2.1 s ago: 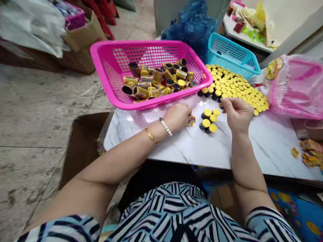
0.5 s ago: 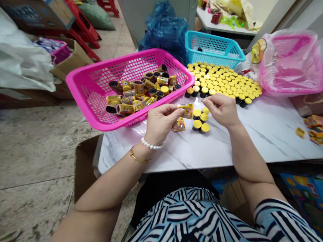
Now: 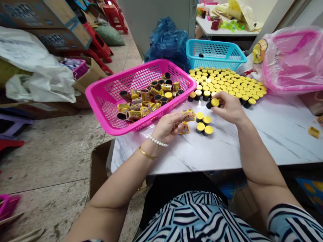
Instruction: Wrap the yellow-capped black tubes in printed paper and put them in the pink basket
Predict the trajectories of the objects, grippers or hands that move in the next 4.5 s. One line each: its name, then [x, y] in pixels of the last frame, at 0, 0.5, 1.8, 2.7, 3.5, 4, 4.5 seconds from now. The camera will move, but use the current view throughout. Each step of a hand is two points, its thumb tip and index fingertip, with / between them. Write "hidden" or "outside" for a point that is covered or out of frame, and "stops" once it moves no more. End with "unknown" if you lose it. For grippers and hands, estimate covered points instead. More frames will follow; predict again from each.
yellow-capped black tube: [213, 103] [198, 107] [199, 109] [186, 113] [194, 118] [192, 118] [187, 117]
yellow printed paper sleeve: [189, 116] [186, 112] [189, 109] [182, 113] [189, 119] [189, 119] [184, 116]
left hand: [189, 114]/[188, 115] [186, 112]/[184, 111] [184, 108]/[186, 109] [191, 116]/[191, 111] [189, 112]/[191, 117] [187, 106]/[191, 121] [182, 101]/[186, 119]
right hand: [212, 109]/[211, 101] [199, 109]/[199, 103] [197, 114]/[201, 104] [192, 118]/[191, 110] [197, 117]/[196, 111] [195, 119]/[194, 114] [189, 120]/[188, 117]

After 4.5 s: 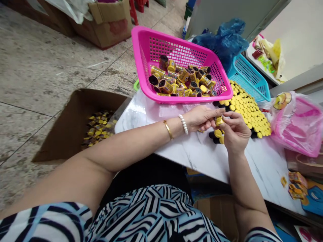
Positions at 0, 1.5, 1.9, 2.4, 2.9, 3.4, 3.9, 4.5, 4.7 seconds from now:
yellow-capped black tube: hidden hidden hidden hidden [227, 131] [241, 126] [236, 126] [235, 126] [232, 126]
yellow printed paper sleeve: hidden [231, 127] [231, 125] [225, 126] [219, 126] [218, 125] [219, 121] stops
left hand: [230, 107]/[218, 122] [232, 125]/[220, 123] [232, 126]/[226, 126] [228, 126]/[223, 125] [223, 125]/[217, 122] [221, 120]/[217, 122] [219, 117]/[217, 118] stops
right hand: [221, 125]/[222, 122] [235, 125]/[230, 126] [237, 124]/[231, 126] [232, 126]/[228, 124] [227, 129]/[224, 127] [242, 130]/[243, 121] [235, 130]/[238, 122] [235, 131]/[238, 124] [231, 131]/[235, 124]

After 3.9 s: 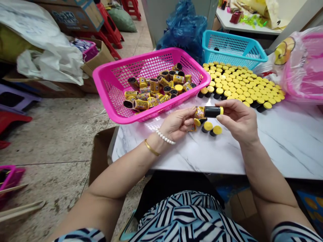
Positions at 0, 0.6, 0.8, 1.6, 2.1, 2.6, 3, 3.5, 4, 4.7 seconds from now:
yellow-capped black tube: [213, 112] [212, 113] [211, 113] [215, 113] [213, 112] [211, 113] [216, 113] [208, 115] [205, 115] [204, 123]
yellow printed paper sleeve: [200, 113] [199, 112] [199, 113] [200, 112] [199, 112] [200, 112] [203, 110] [199, 116] [202, 115] [202, 123]
left hand: [199, 109]/[197, 111] [199, 108]/[197, 110] [199, 109]/[197, 111] [198, 108]/[195, 111] [197, 108]/[196, 110] [197, 107]/[198, 111] [197, 105]/[200, 110] [206, 121]/[201, 111] [209, 121]/[209, 111] [206, 110]/[207, 123]
right hand: [216, 117]/[217, 105] [215, 118]/[217, 108] [213, 119]/[214, 109] [218, 114]/[218, 109] [215, 117]/[217, 103] [213, 116]/[213, 105] [216, 115]/[220, 106] [213, 122]/[213, 110] [208, 122]/[210, 111] [210, 123]/[210, 116]

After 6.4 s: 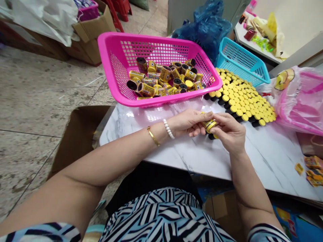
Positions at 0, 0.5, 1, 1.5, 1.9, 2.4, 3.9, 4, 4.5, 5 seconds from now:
yellow-capped black tube: [210, 124] [207, 117] [212, 117] [217, 68] hidden hidden hidden hidden hidden hidden
yellow printed paper sleeve: [208, 123] [206, 115] [211, 116] [215, 67] hidden hidden hidden hidden hidden hidden
yellow-capped black tube: [204, 123] [204, 123] [204, 123] [204, 123] [204, 123] [204, 122] [213, 121] stops
yellow printed paper sleeve: hidden hidden hidden hidden hidden [191, 123] [209, 118] [211, 114] [214, 110] [215, 112]
left hand: [218, 113]/[210, 126] [217, 115]/[208, 117] [215, 113]/[209, 112] [203, 118]/[197, 118] [198, 123]/[200, 116] [195, 119]/[194, 118] [207, 114]/[206, 116] [209, 114]/[207, 116] [208, 110]/[207, 113] [211, 108]/[208, 111]
right hand: [209, 129]/[212, 116] [211, 124]/[213, 116] [212, 123]/[217, 112] [217, 75]/[222, 62] [219, 113]/[217, 113] [208, 119]/[206, 120] [212, 112]/[211, 115] [212, 112]/[210, 114] [220, 106]/[217, 108] [222, 106]/[218, 113]

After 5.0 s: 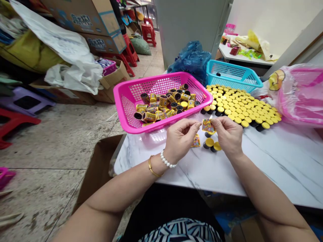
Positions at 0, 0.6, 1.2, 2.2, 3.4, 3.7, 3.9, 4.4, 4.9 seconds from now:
yellow-capped black tube: [208, 134] [208, 134] hidden [211, 123] [216, 121] [205, 128] [204, 128] [200, 127] [202, 125]
yellow printed paper sleeve: [208, 126] [206, 128] [205, 129] [200, 123] [211, 121] [201, 127] [200, 128] [197, 126] [199, 125]
left hand: [201, 124]/[201, 126] [203, 123]/[200, 128] [208, 127]/[203, 131] [198, 123]/[197, 123] [204, 124]/[201, 116] [206, 127]/[204, 124] [207, 130]/[205, 123] [204, 126]/[203, 124] [205, 126]/[203, 122]
right hand: [212, 119]/[212, 125] [211, 122]/[211, 127] [210, 123]/[209, 127] [211, 124]/[211, 118] [215, 127]/[219, 116] [208, 133]/[207, 121] [208, 134]/[209, 124] [202, 134]/[206, 128] [203, 131]/[207, 127]

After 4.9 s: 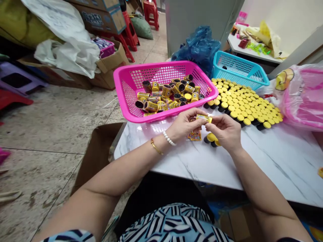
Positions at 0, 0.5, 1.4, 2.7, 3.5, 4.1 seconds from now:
left hand: [210, 120]/[207, 117] [209, 114]/[206, 120] [209, 117]/[203, 126] [212, 121]/[205, 127] [209, 117]/[205, 127] [209, 115]/[202, 124]
right hand: [206, 125]/[210, 122] [208, 124]/[210, 115] [208, 129]/[209, 121] [210, 127]/[210, 122] [207, 131]/[208, 118] [204, 127]/[207, 119]

